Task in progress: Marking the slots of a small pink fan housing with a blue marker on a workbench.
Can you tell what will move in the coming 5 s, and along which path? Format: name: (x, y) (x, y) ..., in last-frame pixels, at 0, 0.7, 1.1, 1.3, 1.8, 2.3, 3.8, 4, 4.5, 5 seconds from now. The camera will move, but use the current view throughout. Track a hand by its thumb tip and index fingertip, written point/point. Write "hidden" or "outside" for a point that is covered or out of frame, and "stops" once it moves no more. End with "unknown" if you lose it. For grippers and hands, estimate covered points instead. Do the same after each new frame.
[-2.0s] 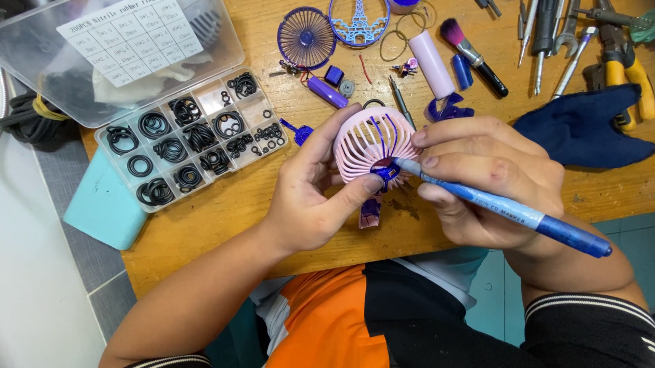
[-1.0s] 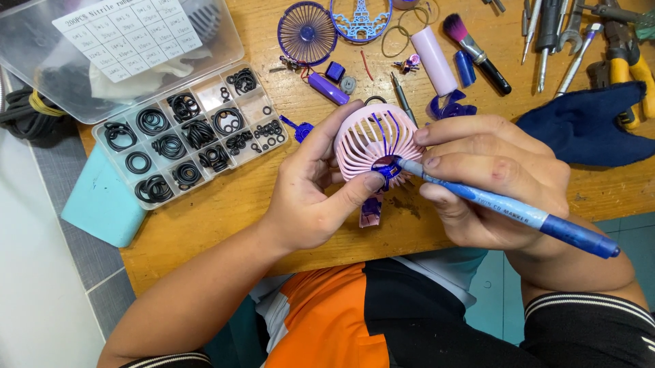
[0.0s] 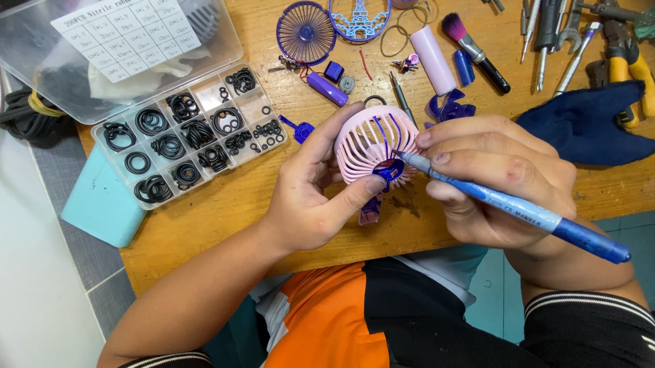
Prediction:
pink fan housing: (377, 146) (379, 149) (378, 149) (379, 150) (384, 158) stops
blue marker: (512, 205) (514, 208) (512, 207) (514, 207) (534, 231) (533, 225) (544, 215) (538, 223) (533, 230) (531, 233)
left hand: (379, 185)/(358, 109) (380, 185)/(360, 109) (379, 186)/(360, 109) (381, 186)/(361, 110) (384, 197)/(364, 121) stops
right hand: (428, 187)/(435, 167) (430, 190)/(437, 169) (428, 188)/(436, 166) (433, 189)/(441, 167) (447, 209)/(458, 186) (448, 204)/(459, 181) (475, 212)/(475, 184) (459, 215)/(505, 181) (451, 217)/(519, 186) (452, 217)/(523, 191)

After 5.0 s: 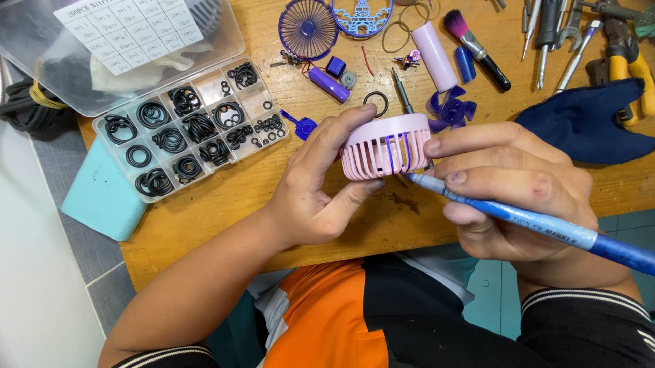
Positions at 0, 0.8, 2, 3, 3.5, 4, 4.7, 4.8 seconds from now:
blue marker: (530, 221) (532, 215) (530, 226) (530, 217) (533, 219) (535, 220) (534, 215) (539, 211)
left hand: (375, 180)/(367, 114) (377, 180)/(369, 114) (371, 180)/(369, 124) (371, 183)/(371, 129) (371, 183)/(372, 129) (372, 187)/(373, 133) stops
right hand: (451, 207)/(523, 178) (452, 208)/(486, 176) (453, 211)/(456, 186) (456, 211)/(481, 174) (453, 210)/(457, 184) (457, 209)/(462, 186) (457, 206)/(481, 168) (466, 210)/(483, 173)

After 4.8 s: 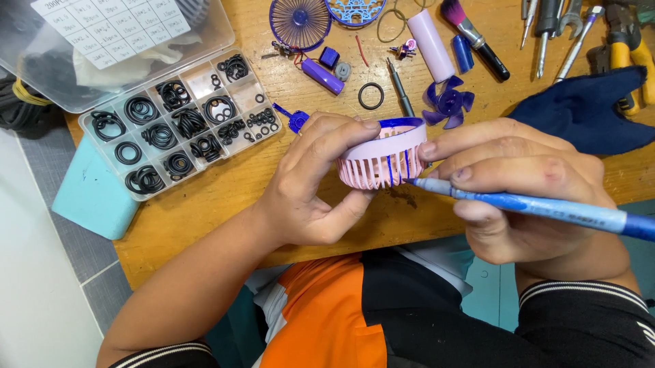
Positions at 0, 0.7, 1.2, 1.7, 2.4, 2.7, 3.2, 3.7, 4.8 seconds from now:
right hand: (463, 206)/(479, 168) (447, 206)/(473, 170) (450, 203)/(460, 179) (452, 201)/(477, 168) (449, 204)/(480, 168) (447, 199)/(453, 178) (451, 206)/(465, 173) (452, 202)/(454, 180) (447, 206)/(447, 179)

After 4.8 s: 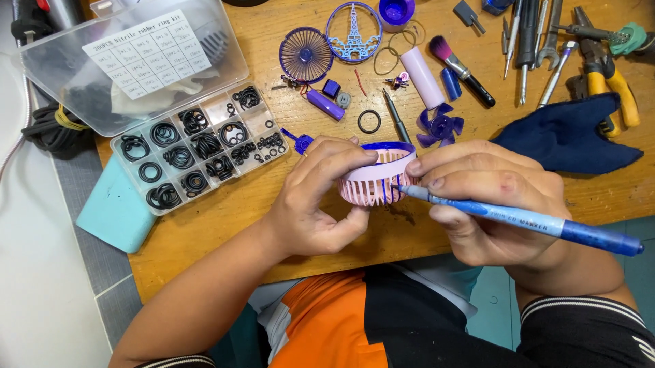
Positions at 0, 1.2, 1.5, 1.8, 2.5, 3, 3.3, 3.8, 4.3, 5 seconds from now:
blue marker: (517, 217) (514, 216) (520, 208) (516, 203) (509, 203) (510, 209) stops
left hand: (360, 199)/(370, 157) (360, 201)/(373, 158) (361, 203)/(371, 159) (360, 204)/(369, 159) (364, 199)/(370, 153) (364, 199)/(370, 151) (364, 197)/(370, 147) (366, 196)/(369, 146) (363, 195)/(369, 144) (364, 193)/(370, 138)
right hand: (432, 213)/(433, 190) (434, 213)/(433, 189) (446, 205)/(440, 185) (445, 197)/(439, 183) (442, 208)/(432, 187) stops

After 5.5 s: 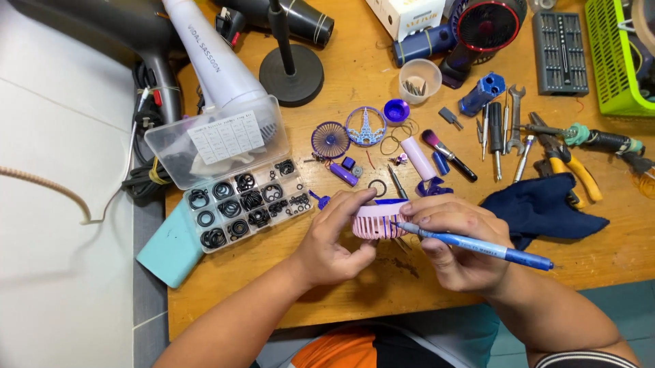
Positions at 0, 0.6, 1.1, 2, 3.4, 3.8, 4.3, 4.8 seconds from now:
blue marker: (474, 244) (473, 237) (474, 240) (472, 249) (464, 245) stops
left hand: (372, 235)/(373, 189) (368, 237)/(372, 190) (371, 239)/(373, 199) (375, 241)/(373, 207) stops
right hand: (422, 239)/(417, 224) (428, 231)/(422, 219) (428, 235)/(427, 220) (419, 244)/(421, 230) (417, 247)/(437, 212) (421, 247)/(443, 212) (419, 246)/(433, 221) (417, 244)/(436, 214)

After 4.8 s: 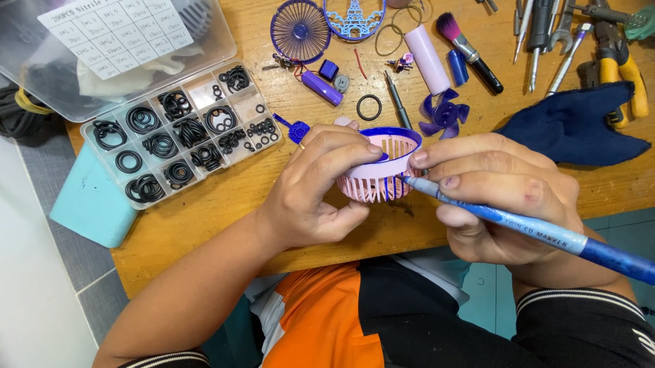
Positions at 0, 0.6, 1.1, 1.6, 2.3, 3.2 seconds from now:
blue marker: (528, 227) (530, 225) (520, 228) (512, 240) (512, 236) (520, 220)
left hand: (371, 191)/(372, 151) (371, 191)/(373, 151) (385, 198)/(351, 183) (386, 202)/(351, 188) (387, 202)/(353, 188) (384, 193)/(354, 181)
right hand: (442, 212)/(486, 176) (449, 213)/(479, 182) (441, 214)/(450, 188) (431, 223)/(439, 199) (434, 216)/(445, 197) (456, 216)/(465, 185)

